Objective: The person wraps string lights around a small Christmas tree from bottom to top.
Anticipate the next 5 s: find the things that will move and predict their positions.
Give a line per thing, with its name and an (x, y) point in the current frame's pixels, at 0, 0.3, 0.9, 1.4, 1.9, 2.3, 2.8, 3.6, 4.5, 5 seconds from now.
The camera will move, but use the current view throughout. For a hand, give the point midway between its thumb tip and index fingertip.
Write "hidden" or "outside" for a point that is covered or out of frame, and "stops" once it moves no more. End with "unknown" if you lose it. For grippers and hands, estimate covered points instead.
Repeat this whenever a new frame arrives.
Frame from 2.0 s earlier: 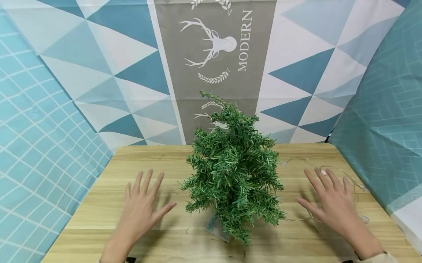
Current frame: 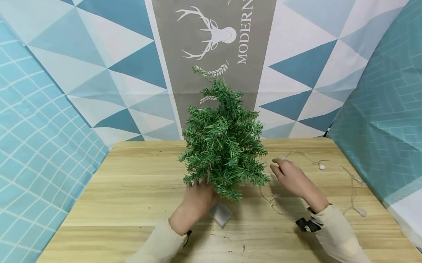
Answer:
string lights with battery box: (310, 175) (320, 172) (320, 176) (295, 198) (286, 201) (283, 208) (279, 200) (282, 171) (280, 160) (279, 160)
left hand: (210, 198) (226, 220) (251, 208) (253, 206) (236, 207) (226, 211) (201, 197) (210, 182) (217, 185) (216, 184)
right hand: (266, 164) (259, 190) (267, 191) (269, 207) (279, 209) (284, 219) (265, 215) (281, 161) (286, 145) (287, 150)

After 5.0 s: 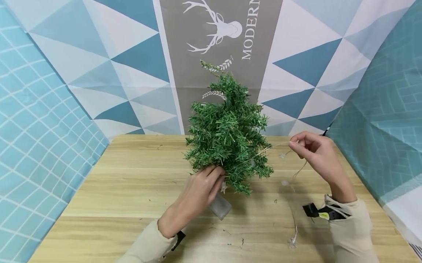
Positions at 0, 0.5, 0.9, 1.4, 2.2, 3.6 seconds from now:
string lights with battery box: (284, 155) (283, 156) (285, 155) (283, 156) (284, 153) (270, 128)
left hand: (221, 178) (218, 178) (220, 177) (220, 177) (219, 177) (207, 194)
right hand: (291, 146) (293, 148) (292, 140) (290, 145) (299, 133) (269, 89)

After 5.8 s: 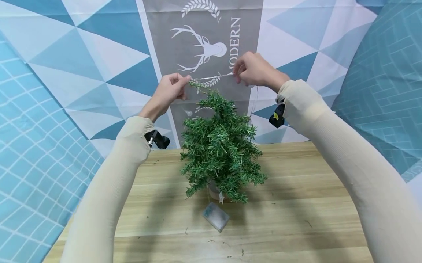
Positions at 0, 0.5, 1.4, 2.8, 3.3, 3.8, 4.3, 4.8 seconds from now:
string lights with battery box: (218, 79) (198, 90) (177, 115) (168, 136) (170, 142) (171, 147) (167, 177) (165, 179)
left hand: (183, 81) (157, 93) (128, 112) (121, 145) (130, 157) (145, 160) (160, 159) (154, 151)
right hand: (237, 73) (244, 91) (246, 118) (268, 152) (200, 203) (158, 193) (152, 197) (157, 196)

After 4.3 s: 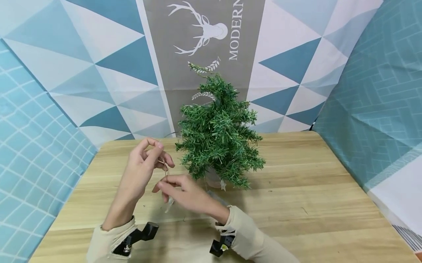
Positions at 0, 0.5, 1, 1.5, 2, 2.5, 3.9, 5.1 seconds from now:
string lights with battery box: (166, 168) (164, 170) (168, 172) (183, 182) (194, 173) (203, 169) (240, 158) (259, 140)
left hand: (157, 148) (151, 140) (150, 144) (149, 144) (148, 148) (153, 150) (189, 172) (171, 153)
right hand: (149, 189) (155, 188) (164, 187) (187, 189) (211, 184) (230, 175) (281, 145) (288, 120)

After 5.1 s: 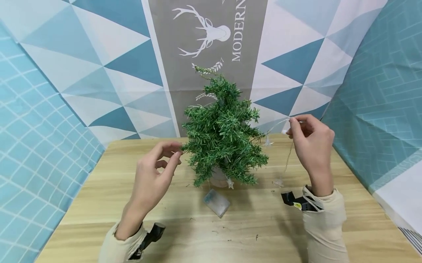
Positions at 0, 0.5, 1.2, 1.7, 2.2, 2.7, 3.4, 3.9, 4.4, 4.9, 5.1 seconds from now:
string lights with battery box: (260, 139) (262, 138) (257, 136) (258, 130) (254, 124) (249, 117) (233, 89) (219, 75) (217, 80) (216, 92) (217, 96)
left hand: (175, 151) (172, 154) (161, 155) (162, 144) (163, 134) (169, 85) (190, 53) (198, 74) (177, 79) (177, 83) (177, 86)
right hand: (290, 120) (288, 114) (275, 105) (263, 96) (251, 86) (245, 74) (221, 59) (218, 58) (233, 72) (244, 99) (249, 106)

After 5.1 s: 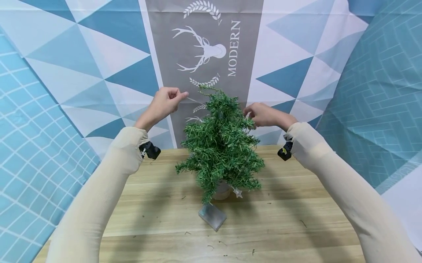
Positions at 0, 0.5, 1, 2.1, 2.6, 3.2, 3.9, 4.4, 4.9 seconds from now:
string lights with battery box: (214, 108) (215, 121) (213, 128) (215, 145) (212, 154) (213, 155) (206, 163) (215, 170) (212, 172)
left hand: (177, 99) (169, 110) (169, 119) (165, 141) (175, 154) (182, 155) (206, 165) (222, 177) (191, 166)
right hand: (244, 118) (242, 125) (242, 127) (248, 131) (251, 140) (254, 141) (210, 175) (214, 181) (226, 179)

